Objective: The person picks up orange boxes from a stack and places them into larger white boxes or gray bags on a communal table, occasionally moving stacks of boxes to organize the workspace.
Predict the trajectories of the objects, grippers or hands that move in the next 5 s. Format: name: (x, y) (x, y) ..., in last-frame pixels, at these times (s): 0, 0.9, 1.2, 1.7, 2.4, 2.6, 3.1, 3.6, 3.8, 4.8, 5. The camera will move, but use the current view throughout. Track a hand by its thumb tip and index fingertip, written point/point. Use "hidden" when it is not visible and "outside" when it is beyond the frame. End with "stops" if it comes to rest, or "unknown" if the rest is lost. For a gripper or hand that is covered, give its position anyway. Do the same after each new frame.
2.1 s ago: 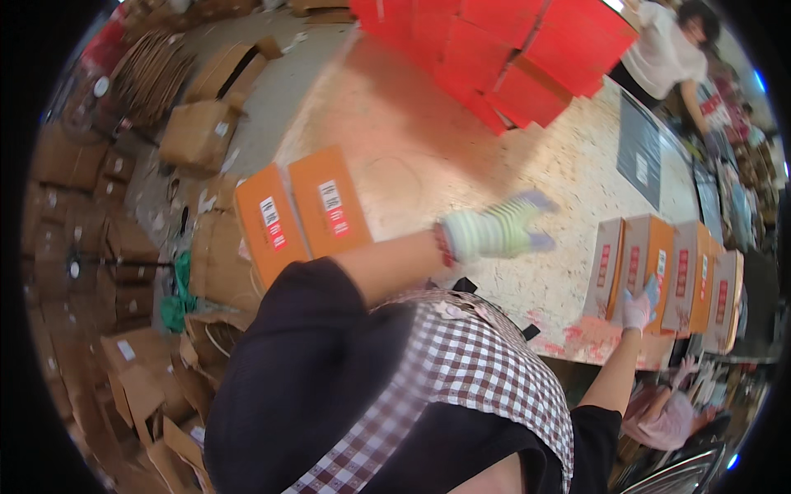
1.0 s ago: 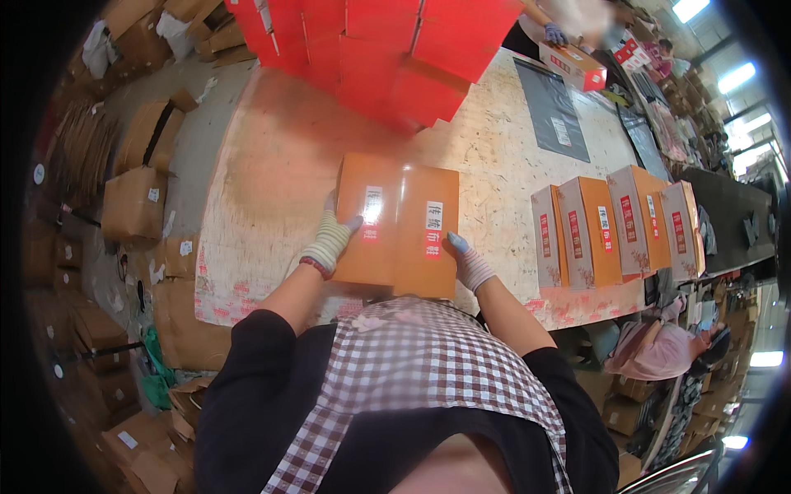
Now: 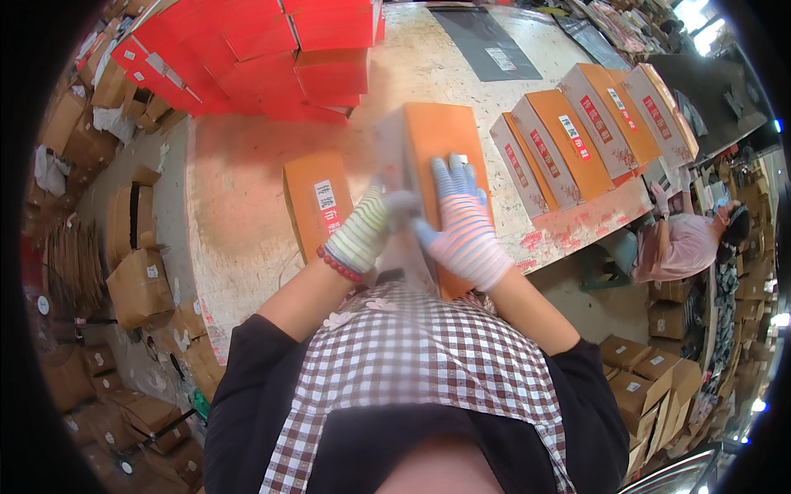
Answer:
orange shoe box: (439, 185) (606, 117) (580, 113) stops
orange shoe box: (319, 204) (319, 204) (343, 228) (372, 170) (466, 165) (478, 161) (498, 169) (498, 177) stops
white plastic strap: hidden (428, 206) (428, 206) (428, 206) (428, 206) (428, 206) (428, 206) (402, 286) (339, 309) (301, 451) (298, 442)
left hand: (409, 196)/(406, 171) (395, 141)/(378, 111) (315, 178)/(305, 170) (354, 180)/(357, 154) (441, 192)/(455, 166) (429, 177)/(436, 169) (335, 283)/(302, 267) (400, 282)/(399, 273) (355, 330)/(345, 330) (293, 442)/(307, 435) (315, 446)/(321, 446)
right hand: (422, 224)/(441, 161) (583, 154)/(602, 129) (417, 218)/(428, 184) (391, 169)/(413, 123) (466, 190)/(477, 135) (458, 189)/(473, 134) (491, 193)/(517, 167) (401, 291)/(357, 266) (353, 247)/(336, 246) (282, 307)/(270, 296) (306, 284)/(300, 273)

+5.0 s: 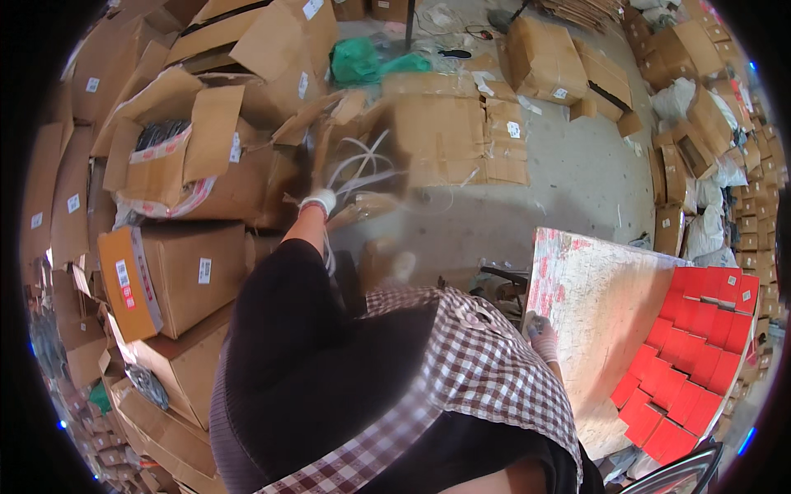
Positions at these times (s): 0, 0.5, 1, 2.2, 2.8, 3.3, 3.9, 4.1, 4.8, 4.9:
strapped bundle of shoe boxes: (686, 358) (686, 358) (686, 358) (689, 408) (667, 424) (655, 446) stops
white plastic strap: (350, 183) (355, 167) (374, 150) hidden hidden hidden hidden hidden hidden hidden
orange shoe box: hidden hidden hidden hidden hidden (698, 382) (685, 414) (656, 452) outside outside
left hand: (334, 195)/(328, 196) (341, 149)/(340, 159) (430, 188)/(431, 177) (634, 437)/(638, 432) (616, 392)/(597, 388) (554, 406)/(546, 394) (721, 366)/(727, 319) (687, 439)/(702, 404) outside outside
right hand: (526, 325)/(533, 317) (498, 350)/(507, 341) (484, 364)/(501, 363) (457, 429)/(471, 427) (461, 431)/(476, 431) (479, 433)/(482, 431) outside/(630, 475) outside/(633, 474) outside outside

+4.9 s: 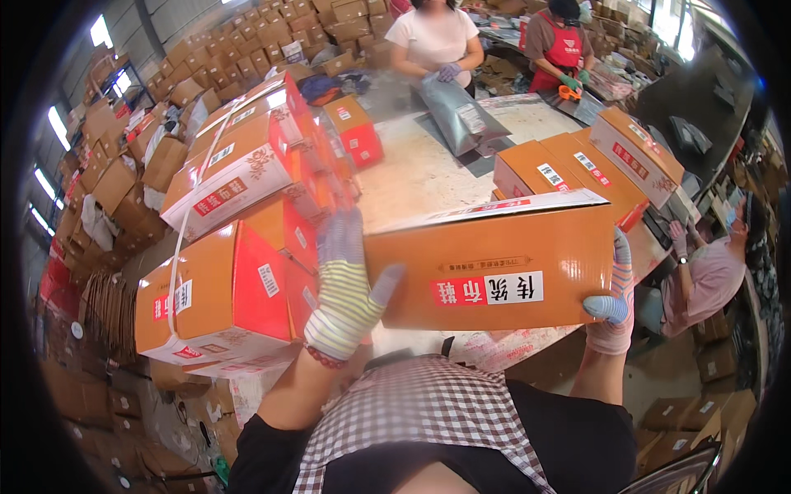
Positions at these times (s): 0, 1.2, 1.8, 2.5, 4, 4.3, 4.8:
orange shoe box: (488, 266) (481, 235) (504, 246) stops
orange shoe box: (216, 296) (216, 296) (215, 294) (331, 227) (422, 220) (403, 271) (452, 259)
left hand: (404, 271)/(363, 209) (465, 321)/(459, 278) (141, 332)/(140, 320) (419, 260)/(381, 164) (428, 292)/(373, 211) (432, 294)/(437, 209) (401, 251)/(389, 224)
right hand: (591, 308)/(605, 226) (470, 281)/(459, 235) (332, 274)/(330, 226) (408, 252)/(429, 158) (473, 299)/(495, 218) (480, 296)/(456, 228) (496, 260)/(474, 231)

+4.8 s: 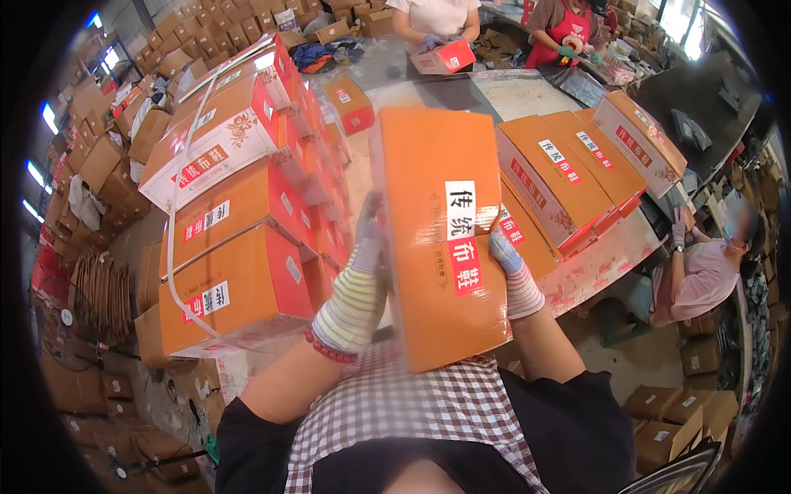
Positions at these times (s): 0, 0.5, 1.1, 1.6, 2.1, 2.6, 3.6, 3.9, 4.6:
orange shoe box: (442, 235) (406, 253) (404, 236) (461, 199) (507, 200) stops
orange shoe box: (232, 294) (232, 294) (232, 294) (232, 294) (232, 294) (288, 275) (406, 227) (395, 236) (409, 270)
orange shoe box: (229, 212) (229, 212) (229, 212) (229, 212) (229, 212) (229, 212) (229, 212) (229, 212) (220, 238)
left hand: (387, 226)/(374, 196) (377, 250)/(360, 235) (384, 277)/(380, 230) (451, 224)/(440, 194) (300, 284)/(279, 217) (230, 300)/(183, 275) (376, 281)/(364, 222) (363, 293)/(368, 229) (148, 274)/(148, 273)
right hand: (492, 238)/(466, 205) (408, 277)/(427, 203) (422, 270)/(421, 196) (461, 242)/(471, 163) (475, 208)/(483, 175) (362, 230)/(344, 232) (399, 277)/(393, 200) (401, 271)/(390, 197) (367, 277)/(374, 252)

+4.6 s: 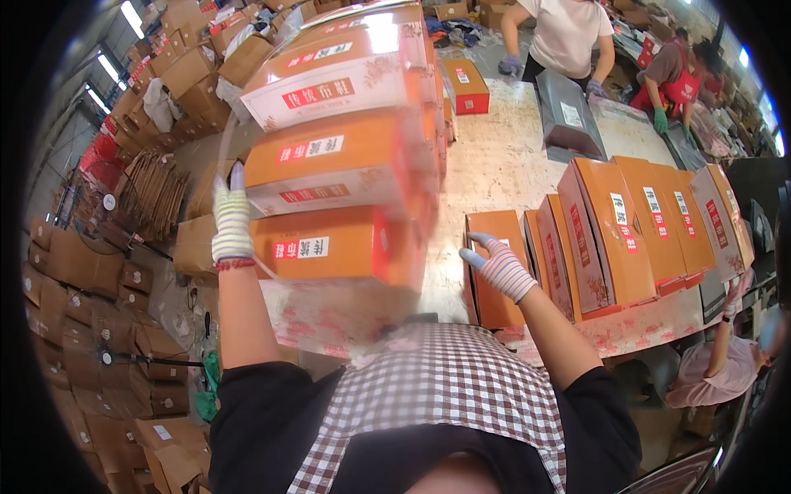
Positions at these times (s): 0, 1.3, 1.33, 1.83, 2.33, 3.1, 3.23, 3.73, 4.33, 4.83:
orange shoe box: (328, 163) (539, 232) (535, 239) (550, 254) (550, 254) hidden hidden hidden hidden hidden
orange shoe box: (321, 247) (321, 247) (321, 247) (358, 238) (460, 231) (544, 210) (551, 231) (569, 230) stops
orange shoe box: hidden (359, 173) (359, 173) (359, 173) (359, 173) (359, 173) (359, 173) (370, 225) (391, 219) (456, 222)
left hand: (235, 169)/(234, 169) (482, 258)/(487, 217) (478, 253)/(482, 217) (300, 238)/(275, 228) (418, 255)/(400, 167) (492, 248)/(499, 209) (441, 208)/(431, 179) (269, 213)/(278, 216) (357, 221)/(370, 193) (403, 267)/(411, 189)
right hand: (459, 256)/(471, 235) (494, 264)/(523, 207) (493, 263)/(520, 214) (413, 246)/(425, 234) (508, 219)/(519, 142) (513, 255)/(538, 186) (512, 262)/(526, 226) (413, 241)/(422, 251) (432, 242)/(451, 192) (476, 248)/(480, 158)

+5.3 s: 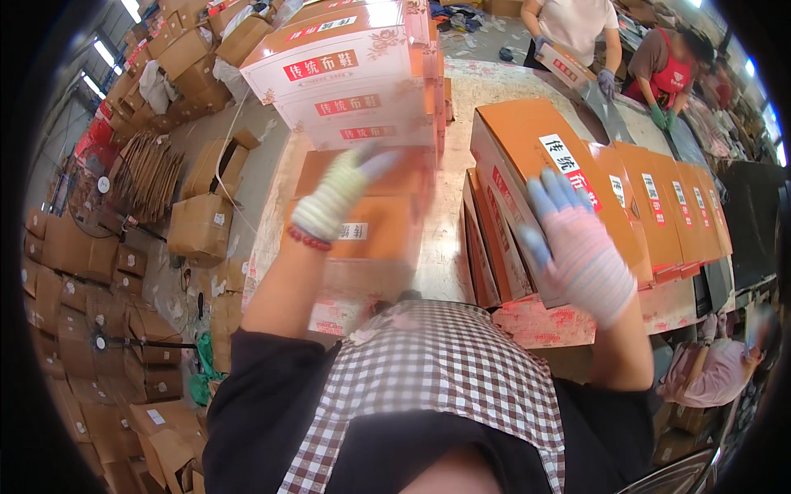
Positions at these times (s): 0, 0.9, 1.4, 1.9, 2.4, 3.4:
orange shoe box: (544, 185) (550, 192) (550, 192) (550, 192) (647, 165) (687, 202)
orange shoe box: (356, 232) (342, 236) (401, 218) (433, 211) (573, 181) (587, 185)
left hand: (392, 167)/(387, 151) (291, 280)/(293, 248) (361, 247)/(379, 201) (360, 174)/(386, 164) (539, 139)/(520, 122) (555, 182)/(535, 172)
right hand: (527, 233)/(533, 187) (378, 272)/(399, 155) (416, 241)/(428, 171) (640, 236)/(660, 208) (661, 187)/(665, 175) (617, 263)/(633, 235)

